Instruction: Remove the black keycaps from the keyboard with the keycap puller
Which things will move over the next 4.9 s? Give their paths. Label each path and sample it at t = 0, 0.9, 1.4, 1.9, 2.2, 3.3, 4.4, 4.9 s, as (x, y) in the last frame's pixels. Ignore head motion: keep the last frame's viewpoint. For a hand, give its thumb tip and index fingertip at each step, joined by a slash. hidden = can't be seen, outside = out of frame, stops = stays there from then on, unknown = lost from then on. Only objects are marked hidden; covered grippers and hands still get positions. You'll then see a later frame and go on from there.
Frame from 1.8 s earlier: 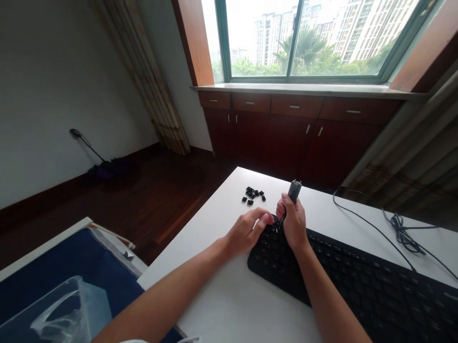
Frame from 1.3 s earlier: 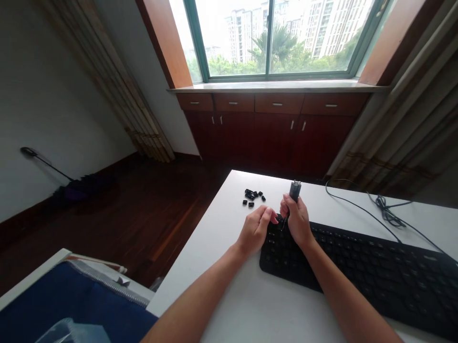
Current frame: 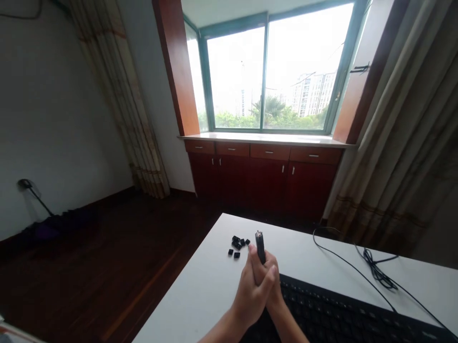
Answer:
dark gray keycap puller: (261, 252) (283, 244) (295, 241) (292, 241) (290, 245) (277, 260) (281, 254) (272, 254)
left hand: (273, 267)/(267, 247) (274, 304)/(271, 263) (272, 294)/(272, 287) (259, 260)/(268, 261) (260, 261)/(267, 263) (259, 262)/(266, 266) (256, 263)/(261, 259) (252, 261)/(264, 264)
right hand: (248, 251)/(257, 264) (270, 237)/(276, 258) (283, 237)/(288, 256) (285, 234)/(279, 242) (281, 238)/(279, 234) (268, 254)/(270, 264) (272, 249)/(272, 267) (258, 252)/(267, 275)

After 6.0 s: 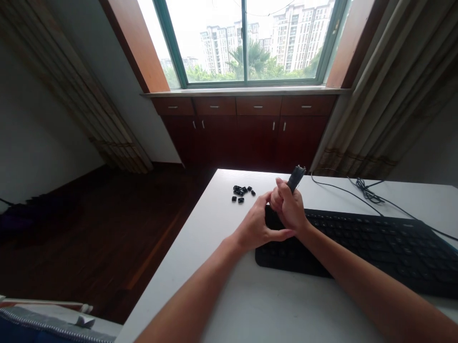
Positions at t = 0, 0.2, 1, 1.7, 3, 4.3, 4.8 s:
dark gray keycap puller: (292, 184) (291, 183) (282, 193) (304, 170) (298, 182) (282, 193) (296, 192)
black keycap: hidden hidden hidden (261, 209) (264, 197) stops
left hand: (295, 232)/(279, 193) (285, 220)/(276, 191) (280, 207)/(277, 188) (264, 212)/(262, 211) (281, 226)/(284, 208) (312, 226)/(281, 195) (308, 224)/(290, 197)
right hand: (277, 179)/(284, 200) (277, 179)/(283, 199) (265, 193)/(275, 205) (286, 168)/(299, 185) (285, 178)/(294, 192) (268, 192)/(276, 205) (279, 190)/(287, 210)

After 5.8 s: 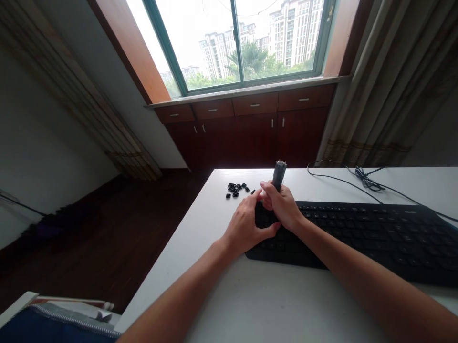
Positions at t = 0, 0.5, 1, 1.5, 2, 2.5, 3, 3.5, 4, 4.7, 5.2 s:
dark gray keycap puller: (277, 180) (281, 181) (291, 178) (287, 178) (286, 179) (283, 180) (284, 165) (275, 182) (278, 185) (274, 183) (277, 183)
black keycap: hidden hidden hidden hidden (253, 206) (236, 196) (235, 199) stops
left hand: (277, 224)/(268, 194) (285, 224)/(273, 190) (262, 229)/(256, 220) (257, 225)/(252, 216) (253, 210)/(253, 205) (239, 198)/(237, 188) (257, 204)/(266, 205) (258, 209)/(266, 218) (259, 207)/(265, 219) (251, 197)/(261, 209) (252, 198)/(265, 210)
right hand: (261, 182)/(270, 196) (264, 181)/(274, 199) (274, 175)/(282, 191) (271, 177)/(279, 192) (269, 178)/(277, 193) (266, 179)/(277, 195) (267, 165)/(264, 168) (262, 177)/(274, 195) (265, 180)/(274, 198) (261, 180)/(270, 198) (264, 180)/(274, 196)

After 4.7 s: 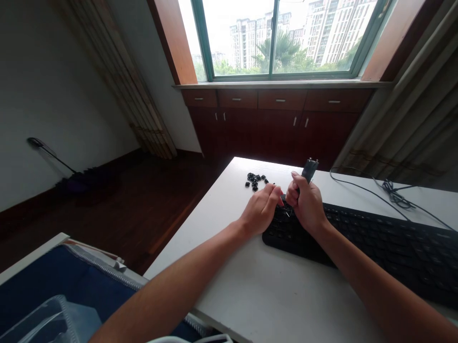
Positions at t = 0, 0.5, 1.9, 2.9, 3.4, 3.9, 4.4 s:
dark gray keycap puller: (305, 177) (308, 178) (297, 177) (298, 178) (292, 178) (294, 186) (302, 186)
left hand: (279, 187)/(284, 201) (280, 188)/(288, 202) (274, 184)/(282, 206) (276, 184)/(281, 206) (313, 195)/(302, 187) (308, 202)/(294, 188) (316, 208)/(298, 187)
right hand: (292, 172)/(298, 191) (294, 172)/(302, 190) (288, 178)/(290, 188) (288, 181)/(292, 193) (280, 179)/(285, 193) (281, 182)/(286, 197) (281, 181)/(292, 198)

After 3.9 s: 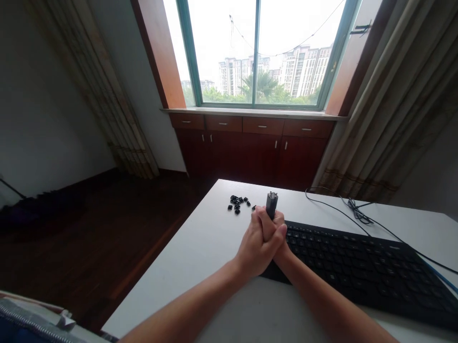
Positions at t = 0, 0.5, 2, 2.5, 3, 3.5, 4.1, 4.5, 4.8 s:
dark gray keycap puller: (270, 210) (276, 210) (284, 197) (279, 203) (278, 206) (275, 207) stops
left hand: (281, 225)/(271, 211) (288, 231)/(274, 210) (248, 216)/(248, 210) (264, 219)/(261, 228) (267, 290)/(257, 250) (267, 280)/(252, 254) (257, 217)/(253, 228) (261, 224)/(266, 240) (260, 219)/(266, 240)
right hand: (258, 207)/(264, 221) (258, 206)/(268, 222) (271, 194)/(269, 195) (267, 198)/(274, 214) (267, 200)/(272, 217) (263, 205)/(267, 219) (262, 202)/(269, 217) stops

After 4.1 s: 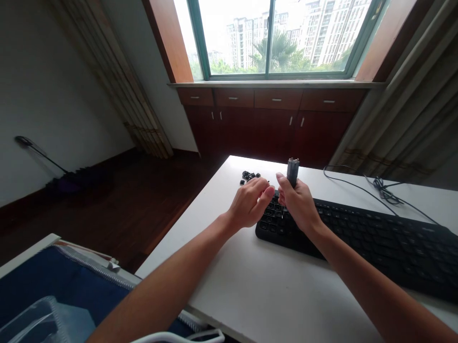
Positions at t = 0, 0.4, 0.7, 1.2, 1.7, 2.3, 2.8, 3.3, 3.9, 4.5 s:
dark gray keycap puller: (291, 177) (286, 178) (289, 177) (292, 179) (272, 185) (283, 182) (306, 175) (326, 173) (319, 171) (317, 170)
black keycap: hidden hidden hidden hidden hidden hidden hidden (275, 215) (255, 187) (259, 185)
left hand: (272, 187)/(267, 200) (276, 195)/(279, 212) (275, 190)/(279, 213) (275, 186)/(272, 214) (262, 178)/(270, 184) (294, 198)/(289, 185) (294, 229)/(289, 190) (276, 222)/(273, 218) (258, 189)/(259, 188) (289, 216)/(286, 206)
right hand: (278, 173)/(285, 190) (273, 174)/(282, 193) (275, 172)/(284, 191) (280, 174)/(286, 196) (262, 185)/(263, 197) (270, 182)/(278, 198) (291, 171)/(294, 193) (310, 167)/(315, 186) (300, 167)/(309, 187) (305, 163)/(300, 170)

